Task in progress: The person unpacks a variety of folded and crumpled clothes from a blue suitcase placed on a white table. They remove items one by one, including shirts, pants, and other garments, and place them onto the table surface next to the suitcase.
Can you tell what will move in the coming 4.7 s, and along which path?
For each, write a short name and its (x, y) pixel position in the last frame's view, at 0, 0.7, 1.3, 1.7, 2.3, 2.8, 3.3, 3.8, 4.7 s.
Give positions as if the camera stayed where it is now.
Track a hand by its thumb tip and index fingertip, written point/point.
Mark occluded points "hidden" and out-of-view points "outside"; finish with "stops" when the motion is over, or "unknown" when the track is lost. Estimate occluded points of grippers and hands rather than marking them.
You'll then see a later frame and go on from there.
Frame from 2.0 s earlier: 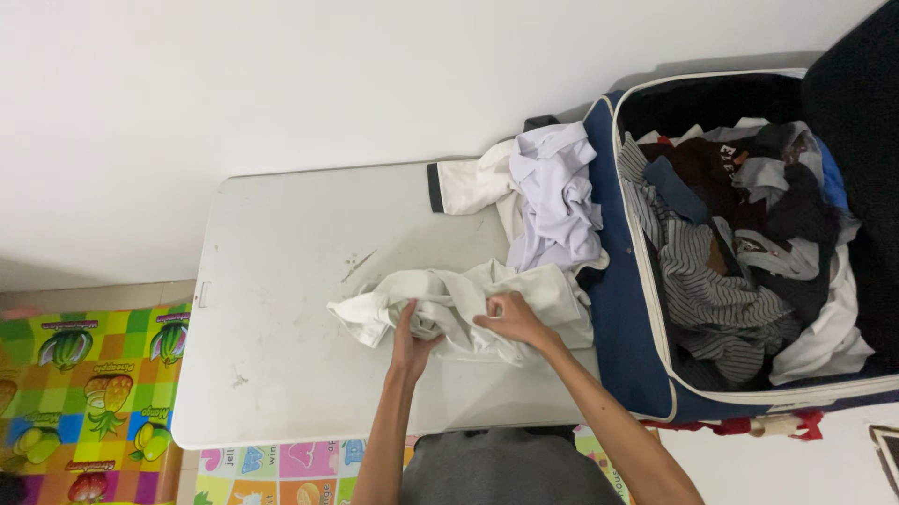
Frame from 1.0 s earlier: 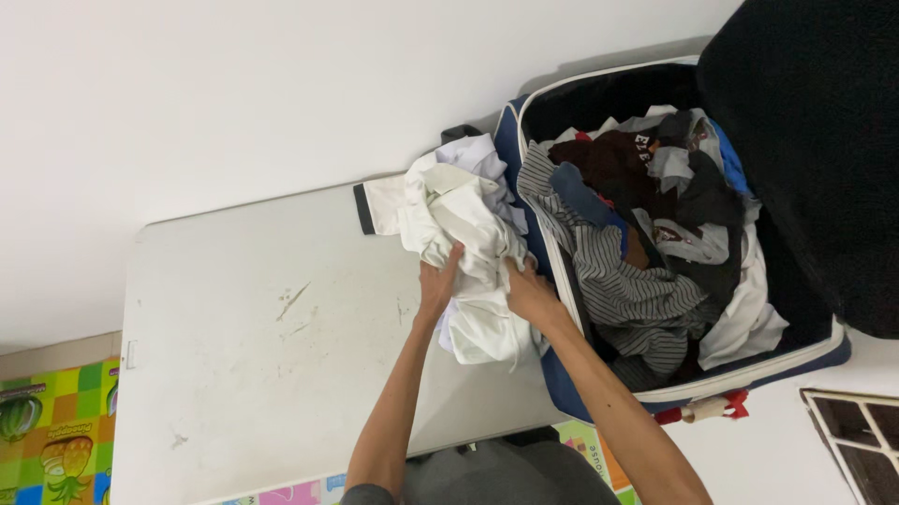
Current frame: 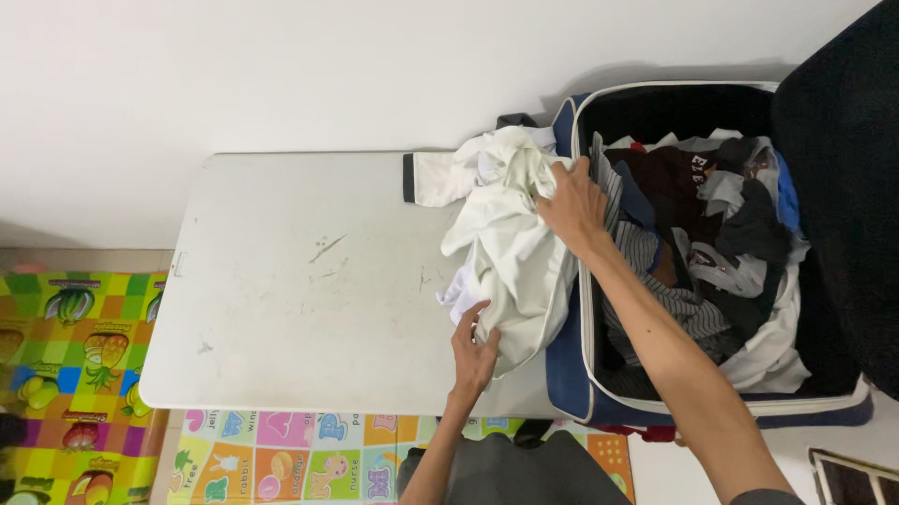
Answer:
off-white shirt: (517, 252) (511, 278) (511, 277) (520, 288) (520, 283) (521, 268) stops
gray striped shirt: (674, 302) (674, 302) (674, 302) (674, 302) (674, 302) (674, 302) (656, 306) (680, 304) (736, 286)
left hand: (496, 332)/(488, 304) (520, 338)/(490, 294) (478, 282)/(455, 270) (497, 246)/(476, 236) (475, 274)/(473, 266) (513, 309)/(519, 301) (625, 283)/(628, 278) (648, 289)/(644, 283) (678, 312)/(654, 250)
right hand: (535, 202)/(554, 181) (530, 250)/(520, 229) (512, 238)/(520, 207) (508, 241)/(534, 186) (507, 236)/(532, 193) (590, 237)/(594, 219) (631, 261)/(641, 238) (654, 263)/(673, 253) (802, 241)/(778, 225)

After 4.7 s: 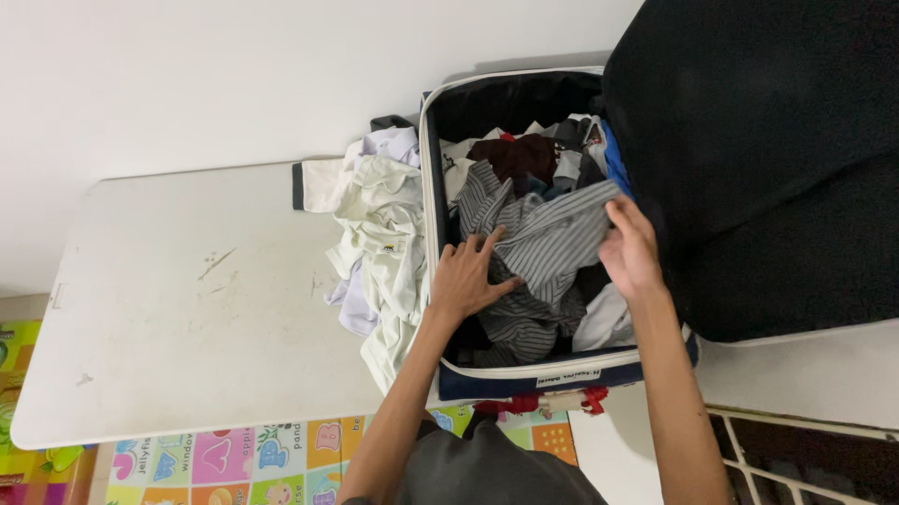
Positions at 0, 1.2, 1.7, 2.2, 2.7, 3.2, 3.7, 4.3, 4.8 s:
gray striped shirt: (541, 252) (509, 225) (510, 255) (500, 282) (488, 220) (370, 148) (222, 235) (355, 242) (355, 249)
left hand: (518, 284)/(495, 228) (495, 278)/(486, 233) (502, 265)/(501, 257) (512, 340)/(504, 324) (479, 288)/(468, 263) (432, 246)/(438, 245) (244, 276)/(263, 258) (416, 298)/(410, 280) (393, 297)/(399, 299)
right hand: (615, 207)/(602, 195) (542, 166)/(532, 159) (543, 221)/(543, 229) (504, 269)/(534, 256) (547, 161)/(554, 163) (440, 80)/(435, 68) (363, 161)/(363, 150) (417, 192)/(430, 149) (398, 223)/(403, 192)

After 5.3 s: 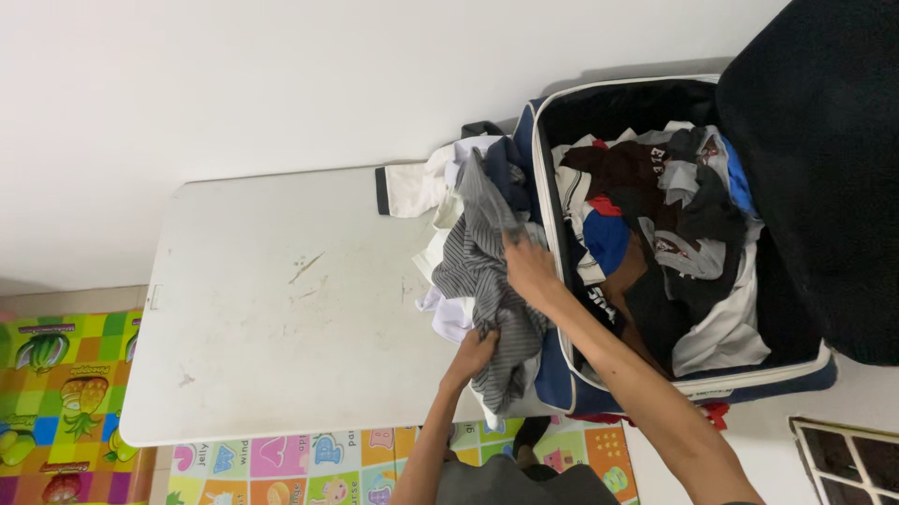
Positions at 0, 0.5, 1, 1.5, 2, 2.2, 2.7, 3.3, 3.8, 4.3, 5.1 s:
gray striped shirt: (492, 281) (496, 271) (497, 270) (496, 281) (507, 274) (515, 284) stops
white polo shirt: (726, 325) (726, 325) (726, 325) (726, 325) (726, 325) (726, 325) (730, 337) (720, 269) (743, 276) (678, 269) (669, 277)
blue shirt with gray collar: (736, 175) (736, 175) (736, 175) (736, 175) (736, 175) (736, 175) (736, 175) (674, 161) (663, 182) (671, 158) (671, 158)
left hand: (493, 331)/(496, 325) (513, 334)/(493, 293) (544, 337)/(511, 286) (505, 331)/(458, 276) (505, 320)/(463, 276) (501, 314)/(473, 291) (610, 262)/(607, 259) (627, 276)/(627, 265) (656, 276)/(636, 250) (607, 246)/(616, 254) (635, 253)/(621, 257)
right hand: (514, 261)/(509, 230) (505, 312)/(520, 298) (505, 258)/(507, 207) (495, 257)/(505, 207) (575, 224)/(566, 213) (622, 235)/(615, 226) (697, 261)/(737, 236) (641, 224)/(631, 224) (666, 229)/(652, 238) (672, 253)/(684, 240) (670, 253)/(672, 246)

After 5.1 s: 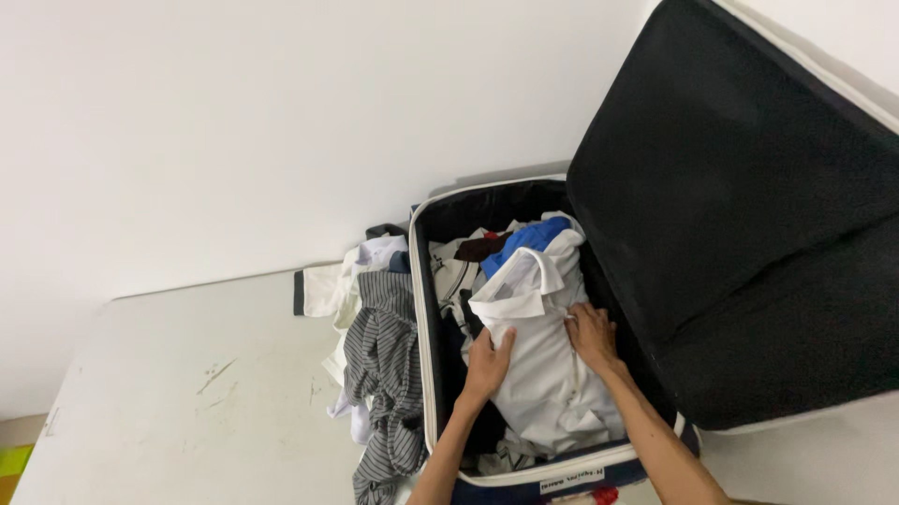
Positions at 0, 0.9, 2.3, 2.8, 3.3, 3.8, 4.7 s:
white polo shirt: (541, 351) (540, 319) (563, 314) (599, 293) (537, 338) (537, 356) (346, 358)
blue shirt with gray collar: (527, 241) (479, 253) (534, 281) stops
left hand: (512, 329)/(505, 333) (549, 372)/(505, 319) (552, 372)/(508, 314) (533, 317)/(521, 310) (500, 348)/(490, 333) (522, 368)/(484, 313) (343, 349)/(341, 322)
right hand: (568, 321)/(571, 314) (567, 290)/(567, 292) (633, 252)/(621, 246) (641, 191)/(634, 185) (550, 307)/(561, 278) (551, 306)/(544, 290) (374, 355)/(394, 298)

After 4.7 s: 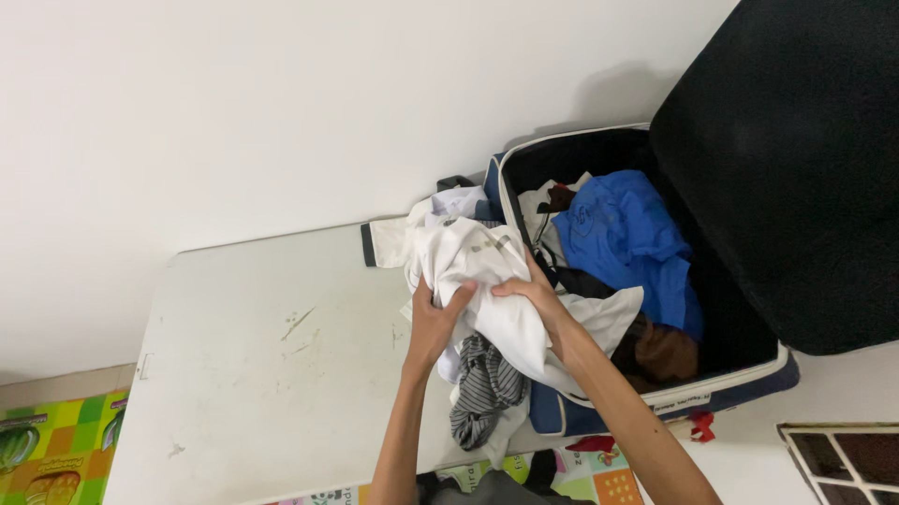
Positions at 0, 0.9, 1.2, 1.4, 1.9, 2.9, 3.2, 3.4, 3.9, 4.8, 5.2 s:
white polo shirt: (494, 288) (424, 275) (475, 276) (478, 284) (479, 294) (493, 290) stops
blue shirt with gray collar: (621, 238) (621, 238) (621, 238) (621, 238) (621, 238) (633, 228) (633, 226) (651, 230) (669, 239) (611, 331) (566, 331)
left hand: (470, 284)/(456, 262) (409, 323)/(405, 304) (473, 326)/(458, 308) (504, 359)/(473, 335) (494, 374)/(473, 363) (582, 274)/(578, 262) (591, 284)/(591, 272) (601, 287)/(595, 278) (613, 289)/(561, 240) (540, 317)/(547, 306) (494, 322)/(497, 297)
right hand: (499, 291)/(503, 241) (459, 206)/(459, 185) (488, 216)/(496, 166) (502, 263)/(482, 212) (485, 282)/(480, 249) (623, 266)/(629, 264) (671, 244)/(666, 262) (711, 228)/(692, 235) (657, 219)/(645, 251) (626, 350)/(585, 284) (566, 364)/(562, 312)

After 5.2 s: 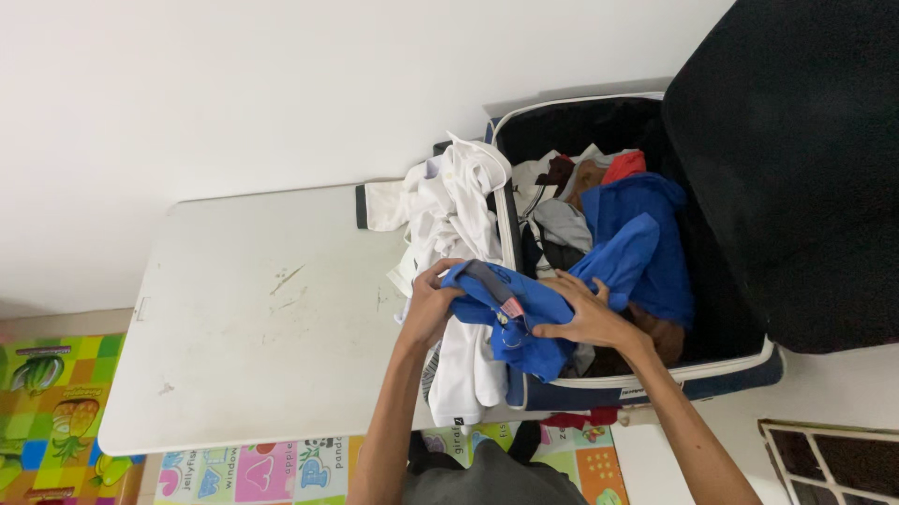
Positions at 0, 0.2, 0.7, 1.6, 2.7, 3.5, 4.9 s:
blue shirt with gray collar: (534, 302) (508, 301) (429, 280) (443, 152) (443, 177) stops
dark blue garment: (652, 245) (652, 245) (652, 245) (652, 245) (652, 245) (652, 245) (695, 200)
left hand: (463, 290)/(468, 265) (432, 274)/(437, 249) (324, 237)/(334, 229) (411, 136)/(410, 127) (429, 236)/(427, 219) (467, 278)/(471, 268) (553, 272)/(553, 263)
right hand: (536, 337)/(539, 286) (530, 321)/(539, 277) (488, 282)/(497, 277) (459, 130)/(476, 93) (456, 196)/(470, 170) (501, 254)/(491, 236) (722, 169)/(717, 164)

